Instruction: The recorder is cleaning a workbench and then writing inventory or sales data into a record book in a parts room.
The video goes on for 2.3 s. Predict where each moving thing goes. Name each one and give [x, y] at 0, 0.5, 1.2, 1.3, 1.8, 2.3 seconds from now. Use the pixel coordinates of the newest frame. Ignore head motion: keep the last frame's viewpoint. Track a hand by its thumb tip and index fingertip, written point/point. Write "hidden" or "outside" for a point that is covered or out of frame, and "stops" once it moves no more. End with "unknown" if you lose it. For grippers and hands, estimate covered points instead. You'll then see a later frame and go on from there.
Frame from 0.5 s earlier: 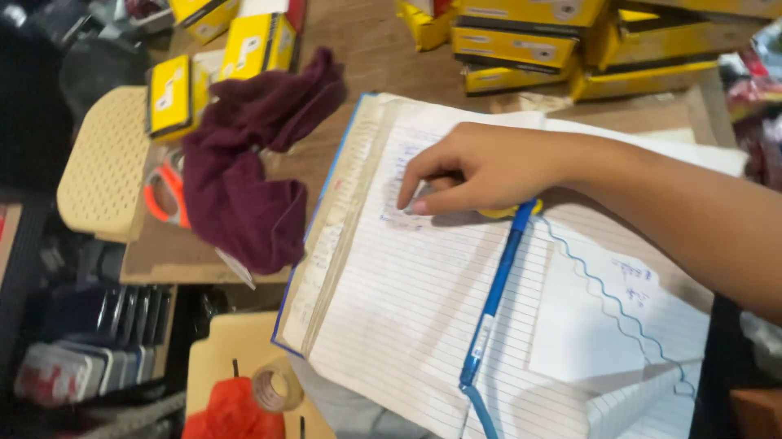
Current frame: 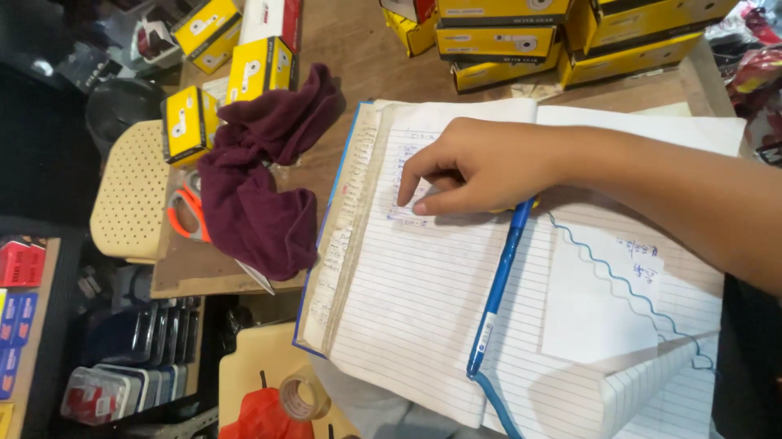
blue pen with cord and yellow smiley holder: [501, 283] outside outside outside [545, 257] [545, 257]
lined record book: [494, 253] [500, 252] [493, 299] [511, 302] [495, 277] hidden
white paper slip with writing: [601, 299] [601, 299] [569, 280] [562, 261] [549, 270] [549, 270]
right hand: [424, 218]/[410, 214] outside/[765, 245] outside outside [568, 236]/[567, 153] [556, 292]/[556, 200]

